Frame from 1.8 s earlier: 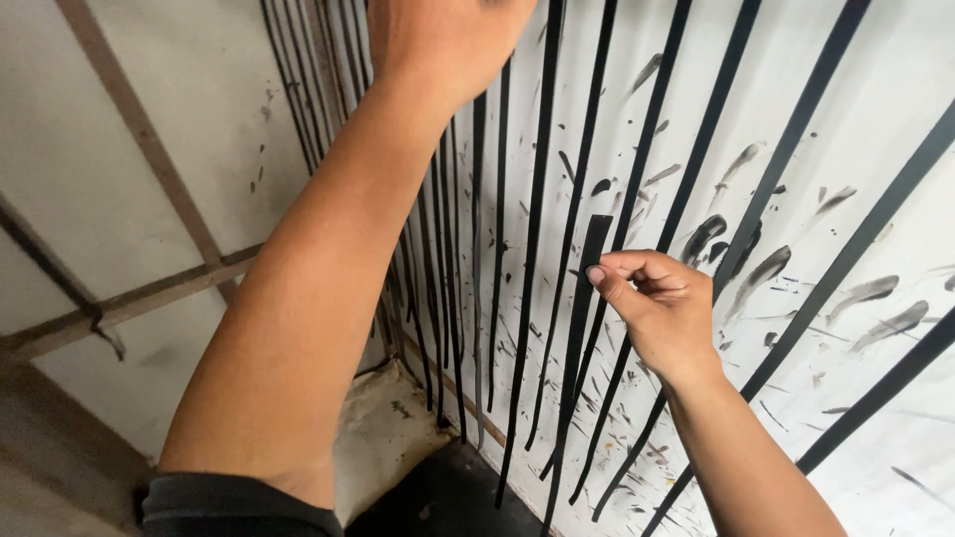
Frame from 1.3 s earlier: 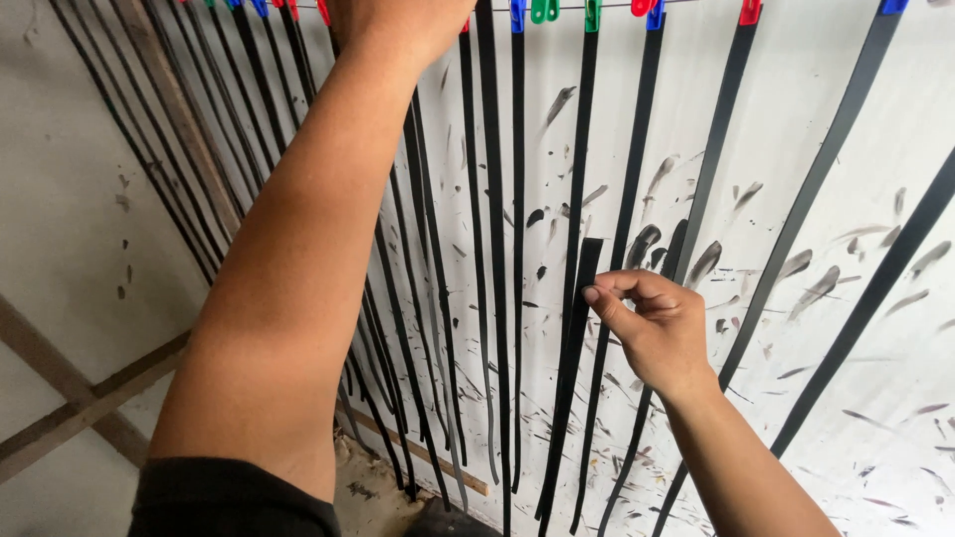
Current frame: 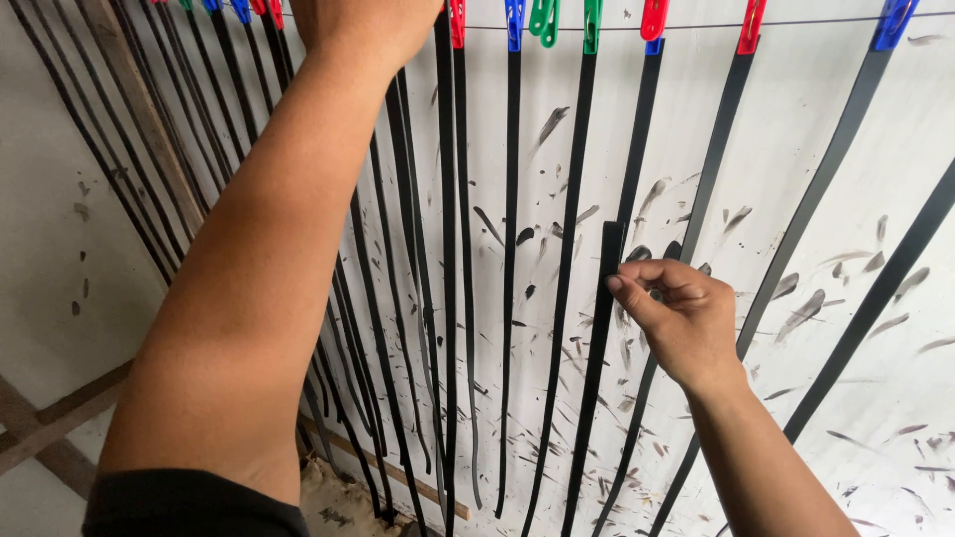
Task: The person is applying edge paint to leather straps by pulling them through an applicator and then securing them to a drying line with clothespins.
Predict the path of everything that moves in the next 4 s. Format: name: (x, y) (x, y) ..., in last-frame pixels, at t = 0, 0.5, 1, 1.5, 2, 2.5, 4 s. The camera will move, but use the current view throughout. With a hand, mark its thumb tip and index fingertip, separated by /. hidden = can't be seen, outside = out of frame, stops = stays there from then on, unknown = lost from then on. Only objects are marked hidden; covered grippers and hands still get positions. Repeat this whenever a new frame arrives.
black leather strap: (592, 379) (565, 320) (548, 280) (546, 263) (539, 259) (535, 259) (518, 268)
green clothespin: (545, 21) outside outside outside outside outside outside
right hand: (613, 281)/(620, 273) (596, 187)/(600, 188) (569, 126)/(573, 123) (561, 103)/(563, 104) (550, 87)/(553, 88) (545, 88)/(548, 88) (524, 105)/(523, 68)

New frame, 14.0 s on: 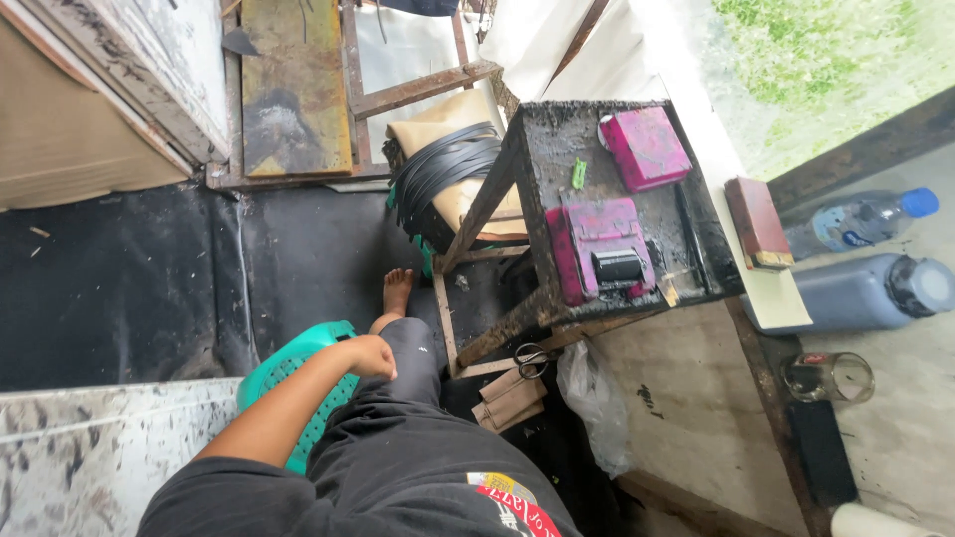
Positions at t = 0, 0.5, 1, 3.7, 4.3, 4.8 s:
black leather strap: hidden hidden hidden (450, 201) (479, 332) (521, 269)
left hand: (395, 376)/(392, 376) (450, 201)/(446, 192) (446, 185)/(444, 185) outside (462, 319)/(498, 326) (500, 249)/(519, 254)

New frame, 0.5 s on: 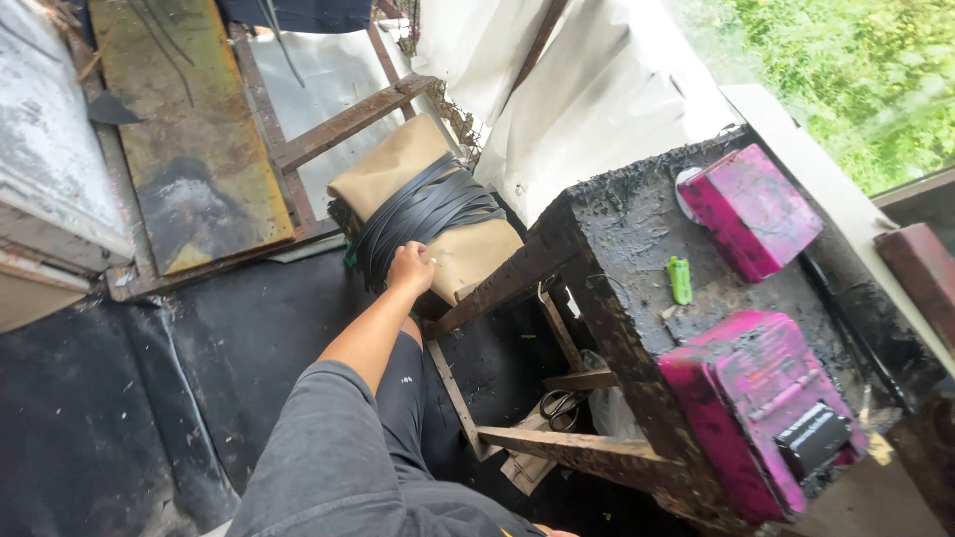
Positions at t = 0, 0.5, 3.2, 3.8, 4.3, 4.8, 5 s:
black leather strap: hidden hidden (470, 319) outside (695, 506) (728, 438) (785, 341)
left hand: (434, 263)/(425, 251) (424, 245)/(419, 243) outside outside (651, 482)/(678, 473) (669, 378)/(670, 365) (724, 305)/(747, 286)

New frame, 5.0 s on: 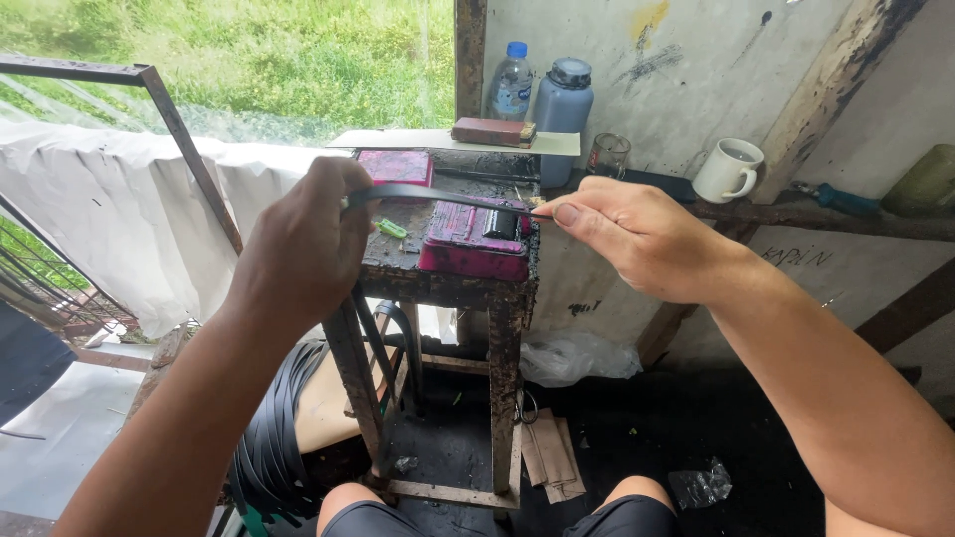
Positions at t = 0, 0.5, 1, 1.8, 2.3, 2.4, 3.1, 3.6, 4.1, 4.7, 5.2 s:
black leather strap: (391, 192) (396, 155) (436, 110) (443, 136) (390, 124) (372, 127) (289, 191) (443, 205) (478, 212) (485, 213) (490, 214)
left hand: (367, 208)/(357, 191) (375, 161)/(377, 152) (426, 106)/(426, 101) (436, 128)/(443, 122) (377, 123)/(378, 109) (357, 129)/(361, 114) (266, 222)/(266, 192) (436, 205)/(441, 184) (468, 214)/(473, 206) stops
right hand: (567, 208)/(533, 212) (533, 190)/(540, 196) (527, 201)/(524, 185) (505, 206)/(512, 186) (506, 204)/(499, 180) (504, 204)/(495, 177) (495, 210)/(475, 204) (498, 208)/(478, 208) (503, 212)/(491, 211) (522, 215)/(506, 213) (571, 215)/(559, 215)

